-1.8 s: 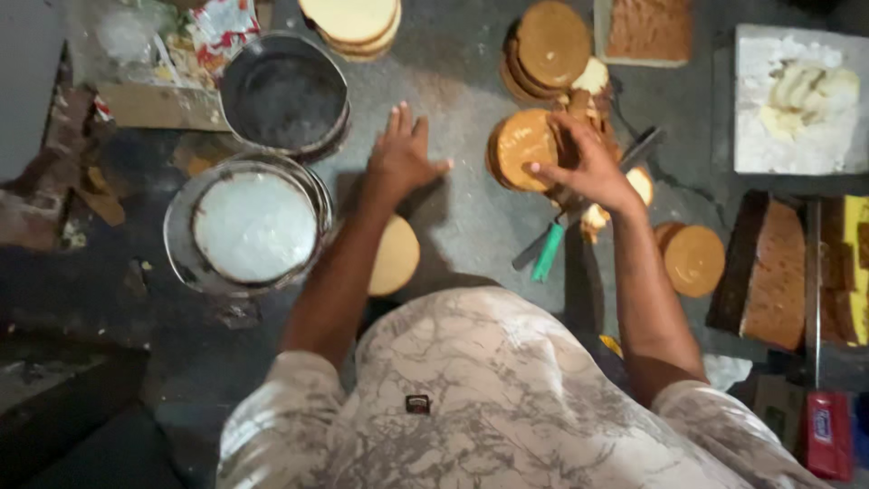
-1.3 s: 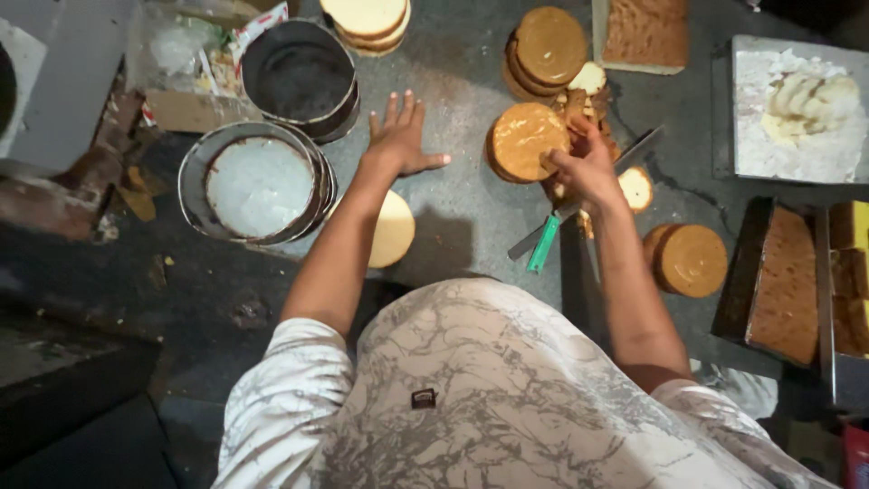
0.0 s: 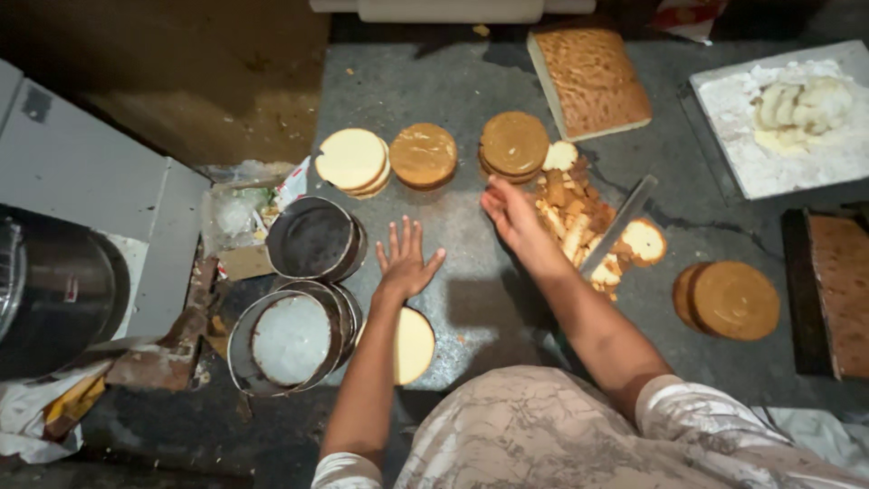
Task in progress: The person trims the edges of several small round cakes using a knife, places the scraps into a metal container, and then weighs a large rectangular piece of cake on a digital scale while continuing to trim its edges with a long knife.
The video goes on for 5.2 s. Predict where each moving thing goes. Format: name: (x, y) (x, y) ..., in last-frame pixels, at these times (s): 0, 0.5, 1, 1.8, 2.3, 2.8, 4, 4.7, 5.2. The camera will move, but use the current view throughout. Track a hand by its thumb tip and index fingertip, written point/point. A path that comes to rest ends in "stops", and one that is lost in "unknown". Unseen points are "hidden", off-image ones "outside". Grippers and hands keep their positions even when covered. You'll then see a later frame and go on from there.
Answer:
long knife with green handle: (608, 239) (608, 239) (608, 239) (608, 239) (633, 256) (567, 253) (550, 306) (566, 338) (606, 296)
pale-topped round cake stack: (409, 346) (409, 346) (409, 346) (409, 346) (397, 338) (394, 334) (415, 324) (411, 321) (408, 324)
left hand: (444, 253)/(415, 222) (444, 254)/(413, 223) (444, 252)/(413, 223) (429, 252)/(408, 235) (396, 364)/(354, 383) (401, 340)/(355, 364) (448, 319)/(375, 322) (417, 331)/(364, 339) (418, 329)/(371, 329)
right hand: (490, 180)/(490, 182) (498, 164)/(499, 167) (480, 236)/(482, 225) (556, 311)/(563, 291) (620, 275)/(641, 260) (582, 290)/(587, 284) (583, 325)/(583, 317) (584, 346)/(574, 340) (527, 327)/(525, 324)

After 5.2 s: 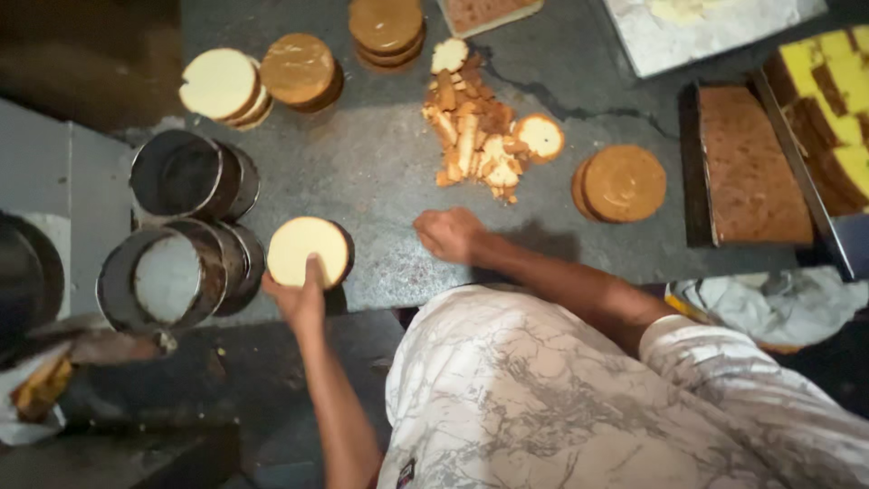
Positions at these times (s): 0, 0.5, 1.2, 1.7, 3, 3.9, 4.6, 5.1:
long knife with green handle: (486, 193) (523, 144) (610, 92) (626, 103) (612, 120) stops
small round metal tin: hidden hidden hidden (163, 276) (433, 222) stops
pile of cake scraps: (472, 129) (472, 129) (472, 129) (472, 129) (461, 137) (468, 135) (448, 126) (455, 133)
left hand: (313, 256)/(270, 264) (316, 258)/(266, 267) (211, 286)/(198, 298) (138, 291)/(125, 345) (422, 218)/(372, 207) (405, 217)/(384, 218) stops
right hand: (421, 238)/(421, 236) (529, 167)/(532, 164) (612, 121)/(617, 122) (563, 138)/(580, 99) (444, 149)/(457, 93) (465, 116)/(459, 99) (450, 138)/(452, 130) (420, 107)/(441, 65)

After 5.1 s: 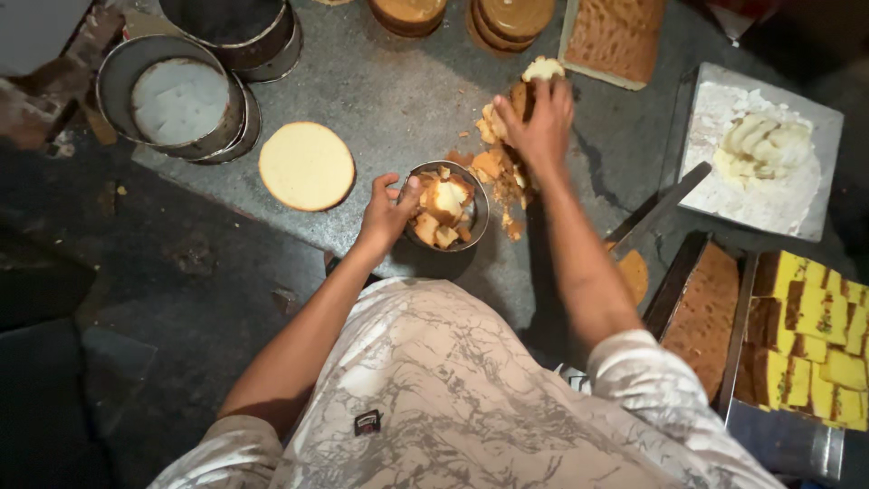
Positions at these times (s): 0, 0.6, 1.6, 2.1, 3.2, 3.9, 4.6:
small round metal tin: (444, 206) (444, 206) (446, 205) (435, 215) (425, 214) stops
pile of cake scraps: (508, 143) (498, 137) (518, 146) (503, 143) (507, 154) (425, 209) (423, 219)
left hand: (416, 184)/(393, 178) (418, 186)/(396, 175) (415, 183)/(395, 172) (404, 190)/(395, 188) (395, 182)/(386, 190) (395, 182)/(388, 190) (392, 189)/(387, 189)
right hand: (498, 100)/(538, 75) (479, 122)/(509, 98) (471, 173)/(484, 149) (501, 142)/(537, 117) (500, 131)/(501, 133) (462, 200)/(460, 175) (440, 127)/(477, 81)

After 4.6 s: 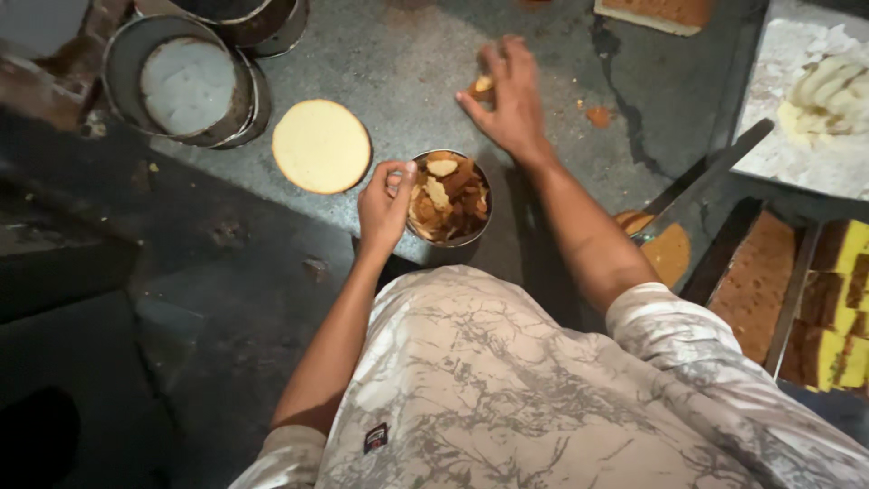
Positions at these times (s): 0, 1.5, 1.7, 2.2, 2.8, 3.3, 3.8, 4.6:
long knife with green handle: (693, 190) (685, 200) (685, 188) (593, 187) (629, 156) hidden hidden (628, 152)
right hand: (461, 97)/(500, 42) (663, 197)/(711, 197) (674, 183)/(705, 178) (585, 178)/(602, 175) (629, 156)/(630, 162) (815, 161)/(811, 162) (845, 175)/(845, 174) (630, 148)/(637, 146)

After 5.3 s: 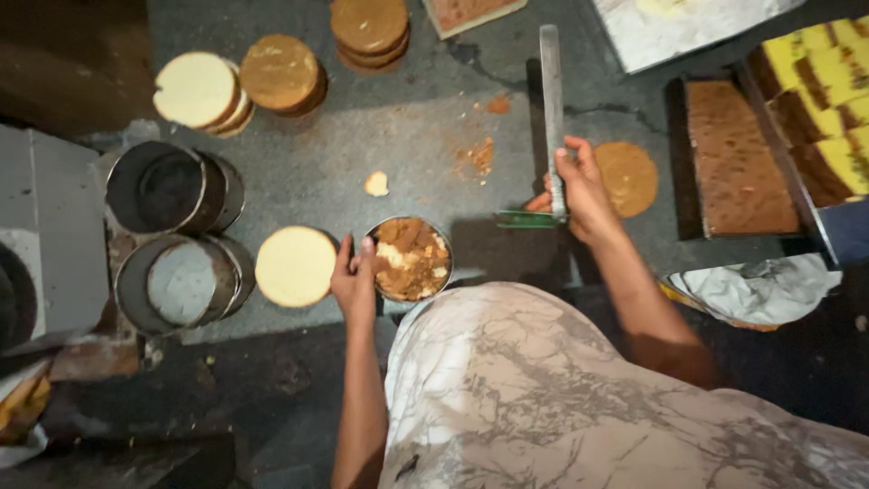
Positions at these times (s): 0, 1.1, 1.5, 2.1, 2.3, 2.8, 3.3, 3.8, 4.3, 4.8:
long knife with green handle: (554, 143) (511, 128) (497, 77) (456, 99) (417, 172) (506, 156) (451, 215) (438, 246) (399, 335) (406, 339)
small round metal tin: (409, 258) (390, 265) (371, 270) (370, 286) (363, 293) (368, 327) (376, 376) (391, 341) (398, 325) (365, 340)
pile of cake scraps: (409, 258) (390, 265) (370, 270) (369, 285) (363, 292) (368, 327) (377, 375) (390, 345) (397, 326) (365, 341)
left hand: (367, 243)/(348, 235) (342, 252)/(335, 241) (316, 262)/(309, 253) (318, 278)/(308, 269) (310, 290)/(299, 279) (316, 325)/(312, 315) (334, 377)/(330, 374) (358, 336)/(353, 331) (366, 333)/(363, 323) (340, 360)/(338, 352)
right hand: (560, 153)/(558, 146) (521, 153)/(521, 142) (513, 92)/(513, 83) (472, 115)/(457, 95) (433, 173)/(418, 166) (519, 189)/(518, 176) (479, 231)/(463, 217) (474, 289)/(465, 277) (446, 376)/(432, 358) (442, 349)/(427, 338)

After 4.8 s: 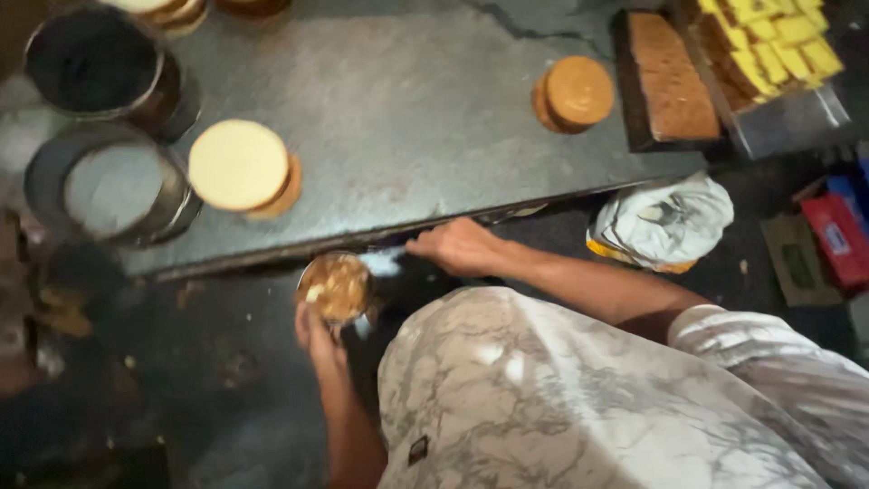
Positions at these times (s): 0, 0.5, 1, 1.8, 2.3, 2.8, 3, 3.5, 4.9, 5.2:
long knife with green handle: (394, 253) (471, 134) (441, 80) stops
small round metal tin: (335, 288) (314, 309) (365, 167) (355, 152) stops
pile of cake scraps: (335, 288) (311, 310) (366, 165) (355, 150) stops
left hand: (311, 306)/(306, 302) (250, 316)/(262, 296) (318, 164)/(318, 172) outside (360, 50)/(355, 52) (429, 60)/(424, 60) (418, 61)/(415, 62) (424, 65)/(419, 65) outside outside
right hand: (434, 255)/(418, 246) (480, 142)/(479, 129) (488, 98)/(484, 84) (361, 86)/(336, 27) outside outside outside outside (684, 13)/outside outside

